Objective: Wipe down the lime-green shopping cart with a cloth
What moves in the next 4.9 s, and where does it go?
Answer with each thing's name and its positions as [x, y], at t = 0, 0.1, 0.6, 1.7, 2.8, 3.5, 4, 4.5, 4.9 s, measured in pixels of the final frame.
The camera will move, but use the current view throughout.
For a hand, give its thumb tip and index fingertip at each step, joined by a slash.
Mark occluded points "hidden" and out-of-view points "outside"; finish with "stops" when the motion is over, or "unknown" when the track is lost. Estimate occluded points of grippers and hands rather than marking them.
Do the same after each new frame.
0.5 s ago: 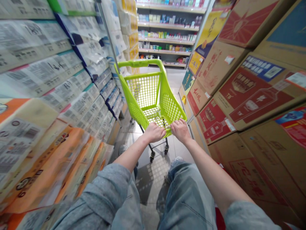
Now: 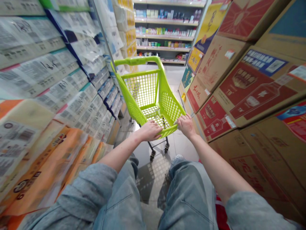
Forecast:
small grayish cloth: hidden hidden [176, 124] [177, 135] [172, 138] [172, 139] [172, 137] [173, 137] [169, 139]
left hand: [161, 135]/[157, 132] [159, 132]/[153, 130] [157, 126]/[152, 128] [166, 126]/[161, 128] stops
right hand: [178, 119]/[178, 123] [179, 119]/[178, 123] [176, 121]/[174, 124] [178, 135]/[178, 130] [170, 140]/[167, 136] [172, 139]/[169, 137] [171, 138]/[168, 133] [174, 139]/[171, 135] [169, 139]/[166, 135]

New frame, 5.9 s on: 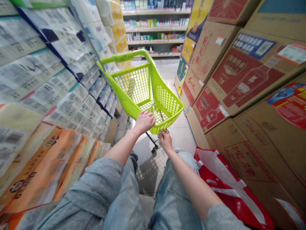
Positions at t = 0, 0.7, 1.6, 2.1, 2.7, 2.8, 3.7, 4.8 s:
lime-green shopping cart: [142, 95] [142, 97] [143, 101] [145, 103] [144, 104] [143, 105] [140, 105] [143, 103]
small grayish cloth: [161, 134] [174, 119] [178, 124] [180, 127] [189, 121] [187, 121] [175, 125] [179, 134]
left hand: [156, 119]/[153, 122] [157, 119]/[154, 123] [168, 126]/[165, 127] [151, 116]/[150, 113] [160, 118]/[156, 117] [158, 119]/[155, 118] [161, 119]/[157, 118] [166, 118]/[156, 119]
right hand: [161, 134]/[158, 130] [173, 122]/[174, 113] [169, 124]/[167, 128] [181, 123]/[179, 129] [191, 116]/[186, 123] [190, 117]/[185, 123] [179, 124]/[174, 115] [181, 133]/[181, 132]

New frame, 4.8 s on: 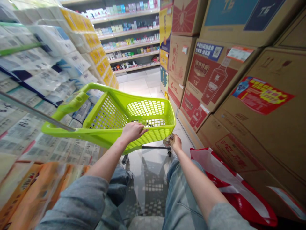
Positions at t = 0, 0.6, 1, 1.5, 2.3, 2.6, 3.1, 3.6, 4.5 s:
lime-green shopping cart: [123, 120] [124, 119] [123, 119] [120, 119] [114, 126] [112, 126] [110, 125] [110, 127] [112, 126]
small grayish cloth: [169, 141] [168, 133] [169, 128] [176, 126] [162, 126] [151, 127] [117, 133] [141, 129] [156, 126]
left hand: [148, 129]/[141, 132] [147, 127]/[141, 129] [147, 127]/[143, 129] [145, 128]/[143, 127] [106, 133]/[101, 134] [106, 134]/[103, 135] [104, 133]/[103, 135] [105, 132]/[105, 136] [106, 132]/[104, 136]
right hand: [170, 139]/[170, 138] [170, 133]/[171, 132] [170, 129]/[171, 126] [177, 125]/[177, 122] [162, 125]/[162, 124] [149, 130]/[152, 126] [118, 134]/[121, 131] [141, 130]/[143, 126] [157, 125]/[157, 122]

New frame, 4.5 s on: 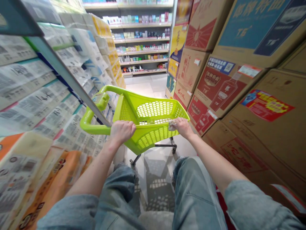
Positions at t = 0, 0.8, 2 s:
lime-green shopping cart: [139, 121] [141, 118] [144, 115]
small grayish cloth: [172, 125] [174, 124] [165, 132]
left hand: [135, 125]/[130, 129] [154, 126]/[148, 127] [160, 123]/[154, 125]
right hand: [173, 124]/[173, 122] [175, 123]/[174, 119] [167, 127]/[166, 126]

